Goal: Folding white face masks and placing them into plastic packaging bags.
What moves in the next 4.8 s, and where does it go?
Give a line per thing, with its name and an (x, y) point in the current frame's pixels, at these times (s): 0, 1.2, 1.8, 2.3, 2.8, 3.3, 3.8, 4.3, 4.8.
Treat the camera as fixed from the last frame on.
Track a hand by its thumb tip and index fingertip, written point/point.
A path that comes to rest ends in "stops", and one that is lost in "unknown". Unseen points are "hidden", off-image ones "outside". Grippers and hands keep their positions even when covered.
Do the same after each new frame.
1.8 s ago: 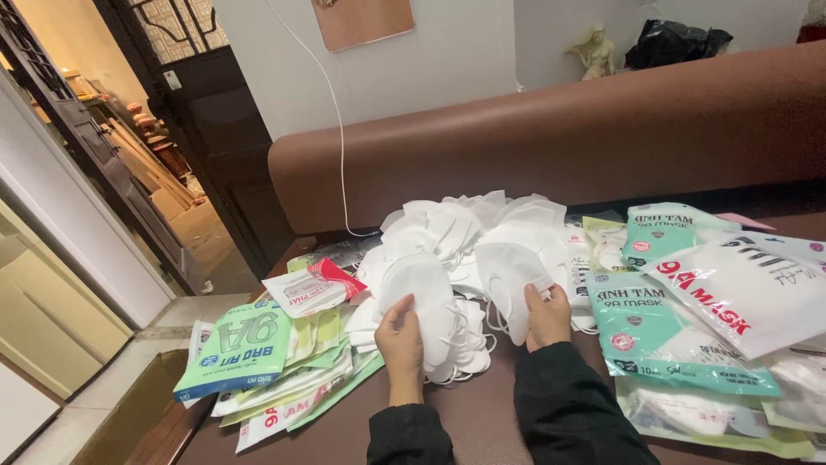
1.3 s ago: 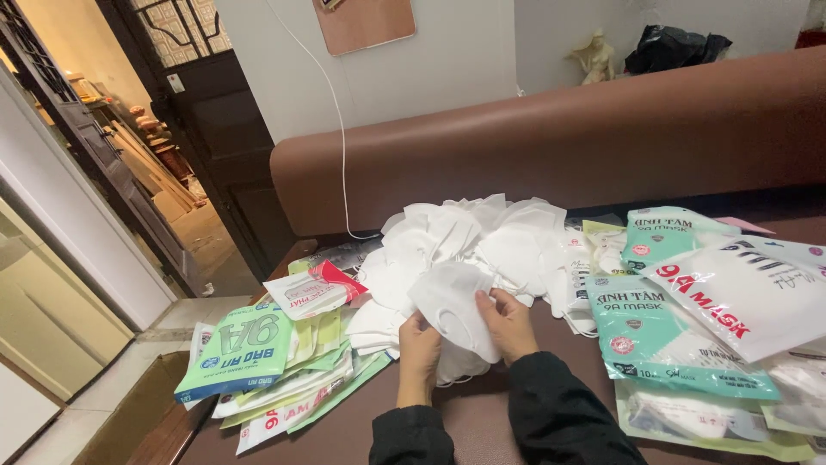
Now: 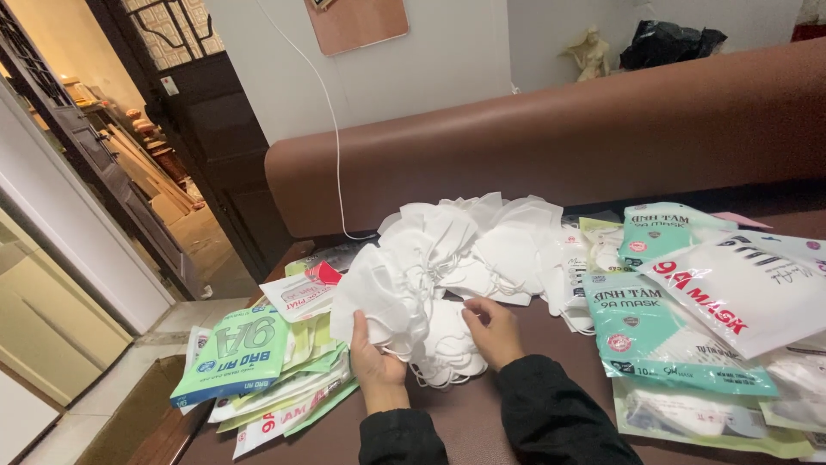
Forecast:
stack of white face masks: (382, 305) (425, 317) (416, 295) (402, 302) (398, 309) (415, 308) (411, 289) (410, 306) (402, 311)
white face mask: hidden hidden hidden hidden (512, 280) (422, 296) hidden hidden hidden
left hand: (359, 310)/(371, 298) (422, 303)/(420, 301) (397, 288)/(403, 280) (382, 293)/(389, 284) (384, 301)/(388, 294) (382, 292)/(390, 295) (398, 281)/(399, 277) (393, 298)/(396, 295) (387, 305)/(384, 300)
right hand: (465, 312)/(463, 306) (445, 333)/(441, 320) (464, 328)/(473, 313) (470, 334)/(476, 333) (515, 310)/(521, 301) (451, 313)/(453, 305) (478, 323)/(477, 323) (461, 339)/(472, 324) (459, 336)/(472, 308)

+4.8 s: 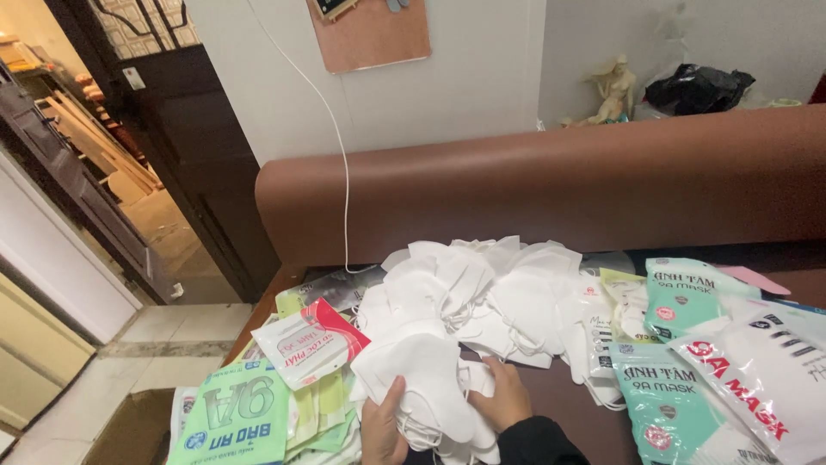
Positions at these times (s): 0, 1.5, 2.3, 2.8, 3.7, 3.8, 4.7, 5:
stack of white face masks: (416, 381) (415, 393) (410, 392) (408, 396) (428, 405) (436, 406) (424, 402) (421, 406)
white face mask: hidden (481, 407) (489, 370) (409, 387) hidden hidden hidden hidden
white face mask: hidden hidden hidden (477, 414) (473, 384) (445, 389) hidden hidden
left hand: (400, 379)/(393, 363) (405, 388)/(394, 379) (406, 388)/(395, 376) (391, 390)/(382, 375) (413, 385)/(409, 377) (425, 388)/(422, 381) (408, 391)/(393, 378) (414, 388)/(409, 379)
right hand: (470, 393)/(482, 358) (490, 364)/(488, 358) (533, 347)/(531, 345) (483, 378)/(488, 363) (496, 364)/(504, 353) (475, 376)/(483, 365) (509, 361)/(504, 347) (505, 354)/(500, 352)

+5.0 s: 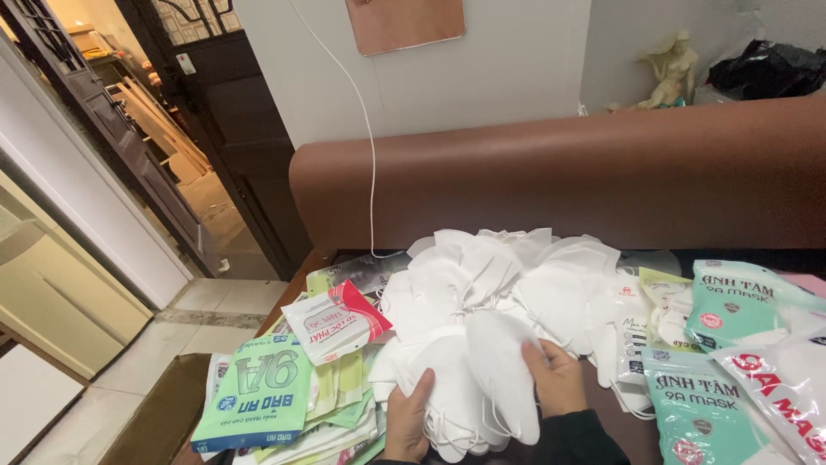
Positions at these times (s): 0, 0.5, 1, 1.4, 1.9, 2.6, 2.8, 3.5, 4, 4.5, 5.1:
stack of white face masks: (436, 390) (456, 389) (469, 388) (452, 392) (474, 389) (468, 382) (462, 384) (471, 371) (481, 372) (479, 382) (468, 379)
white face mask: (503, 368) (456, 379) hidden hidden hidden hidden hidden hidden hidden hidden hidden
white face mask: hidden hidden hidden (493, 367) (473, 379) hidden hidden hidden hidden hidden hidden
white face mask: hidden hidden hidden hidden hidden (540, 302) (462, 357) hidden hidden hidden hidden
white face mask: hidden hidden hidden hidden hidden hidden hidden (561, 304) (486, 354) hidden hidden
left hand: (429, 372)/(426, 363) (446, 378)/(409, 353) (449, 387)/(456, 375) (430, 362)/(448, 361) (452, 370)/(456, 370) (445, 365)/(451, 373) (432, 353)/(457, 354) (453, 365)/(454, 363) (450, 360)/(457, 361) (457, 364)/(458, 365) (444, 366)/(444, 361)
right hand: (524, 346)/(519, 343) (517, 364)/(521, 352) (521, 381)/(520, 382) (524, 355)/(525, 363) (535, 340)/(535, 333) (555, 335)/(552, 332) (486, 379)/(482, 357) (556, 328)/(554, 329) (462, 401)/(468, 385) (529, 350)/(527, 351) (584, 336)/(585, 334)

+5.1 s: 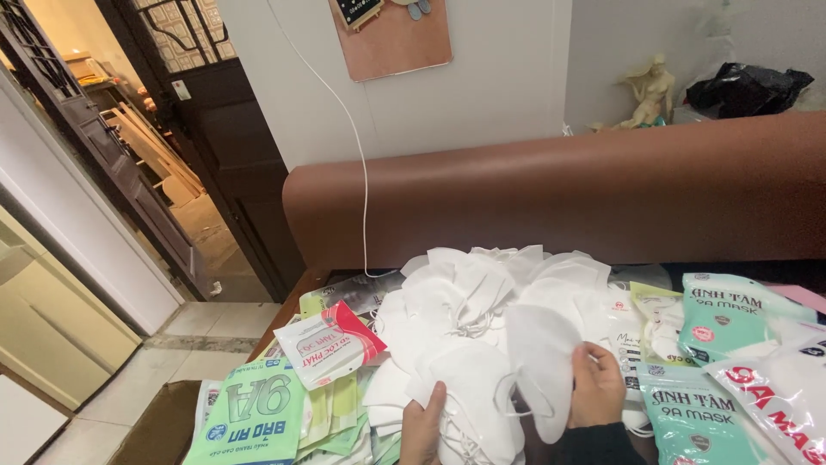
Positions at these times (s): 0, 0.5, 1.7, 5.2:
stack of white face masks: (465, 398) (467, 401) (442, 396) hidden
white face mask: (542, 362) (469, 388) hidden hidden
left hand: (440, 385)/(440, 380) (454, 389)/(453, 380) (416, 397)/(371, 364) unknown
right hand: (578, 350)/(579, 348) (509, 370)/(531, 352) (498, 401)/(508, 401) unknown

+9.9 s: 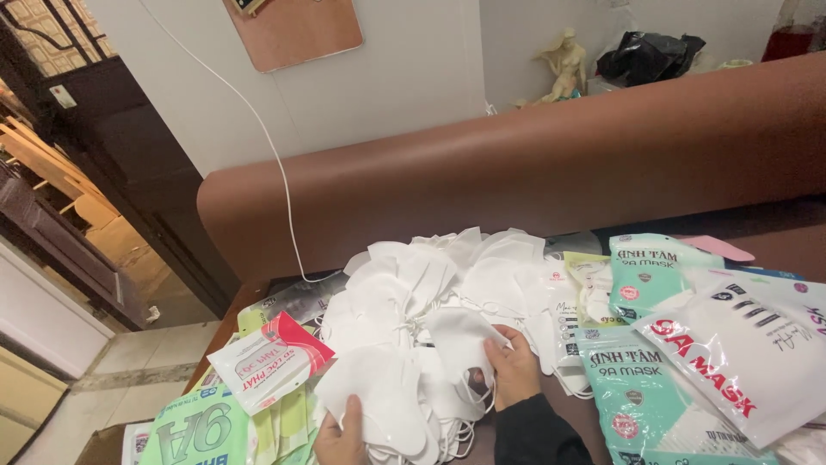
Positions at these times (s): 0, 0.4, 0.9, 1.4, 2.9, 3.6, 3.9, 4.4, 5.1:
stack of white face masks: (377, 400) (408, 402) (363, 397) (377, 396) (410, 392) (406, 396) (421, 403) (345, 398) (379, 397)
white face mask: (462, 344) (408, 383) hidden hidden hidden hidden hidden hidden hidden
white face mask: hidden hidden (438, 382) (473, 320) hidden hidden hidden hidden hidden
white face mask: hidden hidden hidden hidden hidden (454, 375) (428, 386) (340, 391) hidden
white face mask: hidden hidden hidden hidden hidden hidden hidden (422, 389) (439, 369)
left hand: (353, 398)/(351, 393) (385, 397)/(386, 390) (333, 402)/(336, 390) (358, 396)/(356, 393) (388, 392)/(385, 388) (386, 394)/(370, 377) (401, 394)/(400, 373) (337, 410)/(328, 394) (360, 394)/(366, 384)
right hand: (485, 341)/(492, 331) (437, 370)/(445, 337) (454, 380)/(459, 364) (488, 340)/(489, 333) (452, 391)/(469, 356) (474, 349)/(480, 342) (461, 368)/(460, 357) (423, 397)/(438, 360) (467, 348)/(470, 347)

